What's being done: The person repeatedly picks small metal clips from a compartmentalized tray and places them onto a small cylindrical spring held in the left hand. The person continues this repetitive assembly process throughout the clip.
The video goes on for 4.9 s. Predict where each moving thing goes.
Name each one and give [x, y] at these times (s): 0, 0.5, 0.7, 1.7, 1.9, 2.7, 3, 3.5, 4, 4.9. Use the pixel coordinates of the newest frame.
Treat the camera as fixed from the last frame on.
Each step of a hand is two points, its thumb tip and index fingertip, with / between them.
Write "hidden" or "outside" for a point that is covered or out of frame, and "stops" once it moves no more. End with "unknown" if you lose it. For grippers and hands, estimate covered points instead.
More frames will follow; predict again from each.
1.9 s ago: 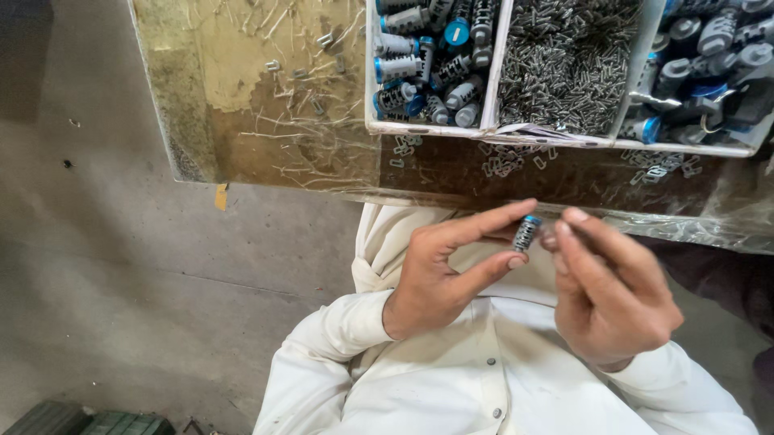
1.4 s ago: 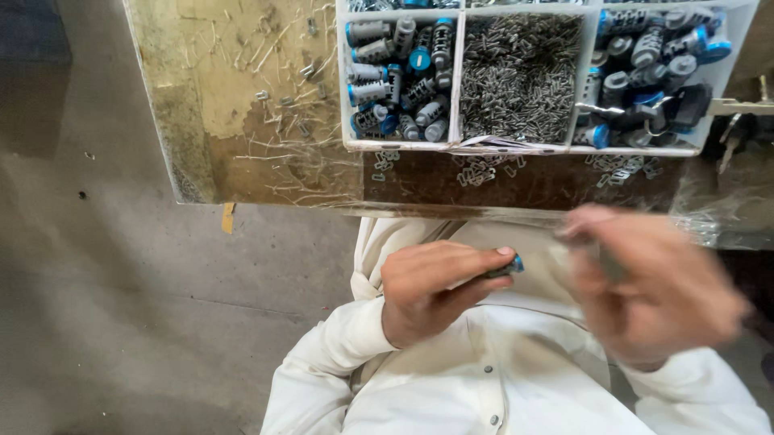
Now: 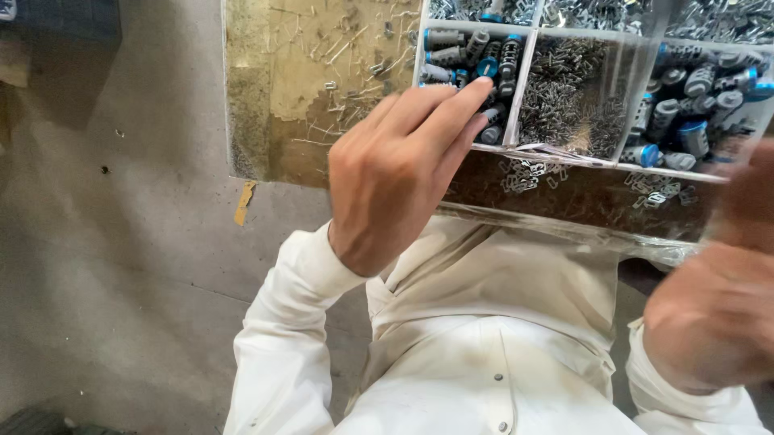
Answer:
grey lock cylinder with blue cap: hidden hidden [559, 256] [611, 69] [608, 52] [610, 61] [610, 65] [612, 70] [612, 73] [613, 81]
left hand: [480, 128]/[478, 91] [502, 126]/[491, 110] [548, 277]/[551, 220] [568, 110]/[602, 39] [588, 81]/[639, 13] [583, 100]/[628, 25] [583, 109]/[626, 30] [589, 111]/[630, 32] [585, 109]/[632, 35] [587, 118]/[630, 43]
right hand: [514, 290]/[506, 263] [561, 258]/[574, 224] [541, 276]/[587, 250] [611, 148]/[643, 108] [599, 132]/[615, 104] [619, 113]/[646, 106] [620, 116]/[633, 110] [609, 109]/[641, 109] [621, 104]/[649, 106] [639, 91]/[648, 103]

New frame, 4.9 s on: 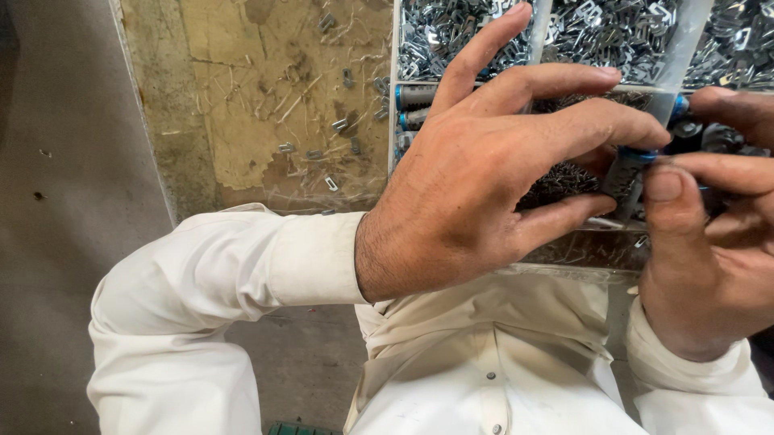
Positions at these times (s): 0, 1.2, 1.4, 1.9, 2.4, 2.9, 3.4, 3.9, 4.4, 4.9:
grey lock cylinder with blue cap: [628, 170] [627, 169] [623, 155] [618, 166] [621, 169] [626, 175] [627, 176] [622, 161] [595, 317] [578, 419]
left hand: [594, 203]/[652, 135] [591, 195]/[663, 140] [598, 184]/[657, 121] [595, 198]/[653, 132] [594, 203]/[653, 132] [594, 205]/[658, 140] [595, 206]/[661, 141] [591, 190]/[645, 129] [647, 343]/[717, 360] outside/[584, 399]
right hand: [655, 172]/[661, 170] [611, 185]/[650, 167] [605, 195]/[635, 180] [625, 194]/[649, 183] [647, 190]/[661, 191] [651, 193]/[662, 194] [650, 193]/[665, 196] [624, 193]/[639, 186] outside outside

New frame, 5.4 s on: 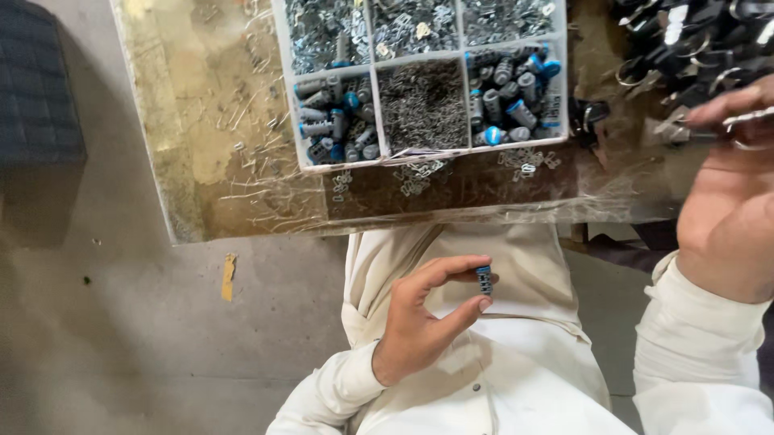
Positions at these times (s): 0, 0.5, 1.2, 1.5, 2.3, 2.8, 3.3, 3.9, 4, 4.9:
grey lock cylinder with blue cap: [485, 280] [481, 263] [459, 243] [453, 238] [464, 235] [460, 238] [447, 238] [367, 233] [370, 232] [440, 236]
black-headed keys on a ring: [738, 123] [537, 113] [581, 115] stops
left hand: [487, 304]/[485, 259] [480, 288]/[481, 242] [462, 262]/[456, 222] [457, 262]/[449, 219] [465, 257]/[458, 212] [462, 262]/[456, 213] [447, 261]/[440, 218] [376, 254]/[359, 216] [379, 251]/[361, 213] [442, 260]/[434, 214]
right hand: [770, 107]/[718, 118] [535, 112]/[538, 103] [522, 198]/[523, 178] [484, 194]/[474, 169] [479, 231]/[484, 215] [470, 237]/[475, 224] [459, 225]/[455, 211] [389, 214]/[381, 192] [393, 218]/[383, 199] [462, 234]/[471, 221]

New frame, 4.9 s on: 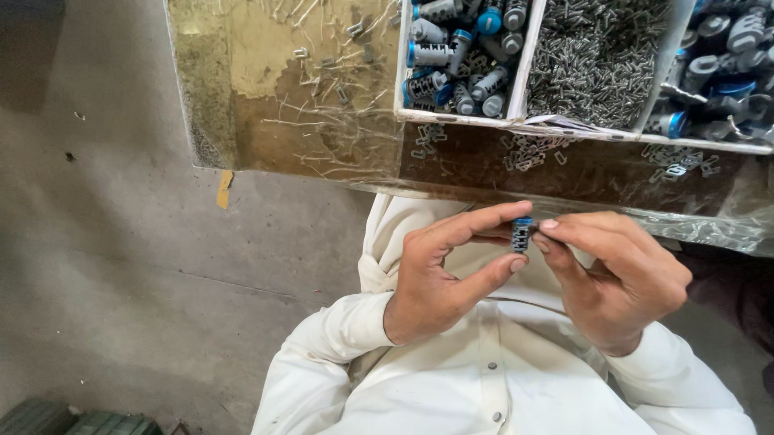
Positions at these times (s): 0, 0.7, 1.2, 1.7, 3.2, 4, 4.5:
grey lock cylinder with blue cap: [521, 234] [539, 237] [549, 239] [557, 236] [558, 240] [553, 240] [546, 238]
left hand: [517, 264]/[520, 205] [532, 266]/[538, 208] [546, 268]/[550, 213] [553, 264]/[558, 212] [549, 267]/[565, 212] [545, 266]/[551, 211] [540, 264]/[549, 210]
right hand: [543, 234]/[560, 221] [624, 225]/[637, 200] [627, 220]/[639, 198] [620, 223]/[634, 213] [571, 241]/[584, 235] [572, 240]/[589, 231] [563, 243]/[573, 231]

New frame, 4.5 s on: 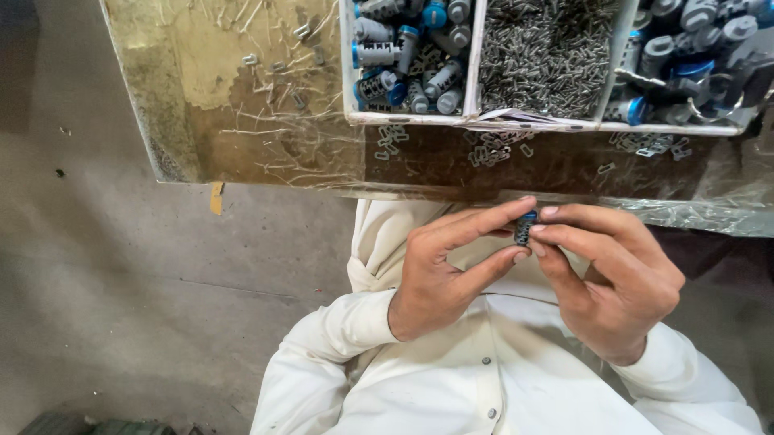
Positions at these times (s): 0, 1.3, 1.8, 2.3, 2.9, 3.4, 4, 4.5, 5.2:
grey lock cylinder with blue cap: [524, 228] [444, 214] [451, 221] [402, 206] [463, 221] [479, 228] [494, 239] [511, 245] hidden
black-headed keys on a ring: [720, 94] hidden hidden hidden hidden hidden [770, 168] [569, 258] hidden
left hand: [519, 256]/[525, 200] [448, 243]/[439, 193] [455, 250]/[444, 198] [413, 233]/[394, 179] [464, 252]/[457, 198] [467, 254]/[466, 206] [485, 252]/[488, 225] [496, 254]/[500, 228] [456, 235]/[458, 200]
right hand: [542, 233]/[551, 220] [469, 219]/[467, 200] [473, 229]/[469, 214] [427, 192]/[415, 171] [483, 233]/[490, 218] [496, 229]/[505, 203] [710, 139]/[735, 105] [533, 238]/[535, 215] [490, 158]/[498, 121]

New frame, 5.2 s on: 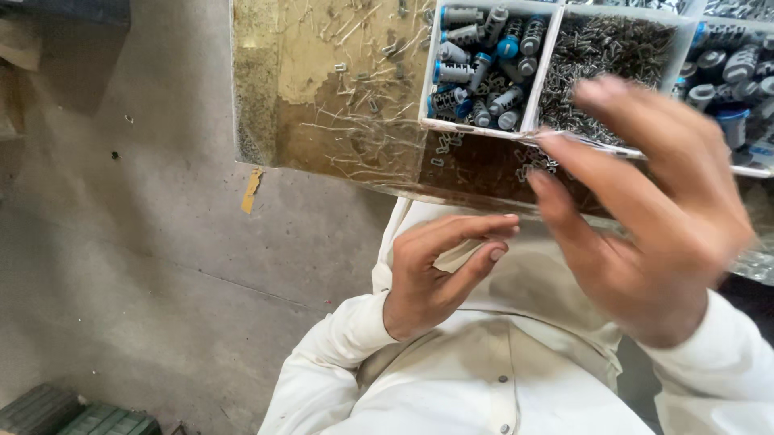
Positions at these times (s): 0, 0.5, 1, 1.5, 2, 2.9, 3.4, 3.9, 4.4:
grey lock cylinder with blue cap: hidden [482, 200] [553, 165] [634, 35] [627, 50] [631, 33] [636, 39] [642, 41] [639, 45]
left hand: [500, 248]/[507, 216] [490, 245]/[456, 180] [560, 196]/[566, 124] [599, 76]/outside [597, 89]/[652, 14] [602, 69]/outside [610, 78]/[666, 1] [612, 82]/outside [613, 86]/[663, 4]
right hand: [549, 180]/[564, 149] [505, 201]/[509, 186] [618, 176]/[646, 136] [626, 108]/[644, 81] [633, 80]/[658, 71] [613, 131]/[645, 103] [619, 105]/[650, 89] [645, 95]/[660, 90] [642, 91]/[667, 81]

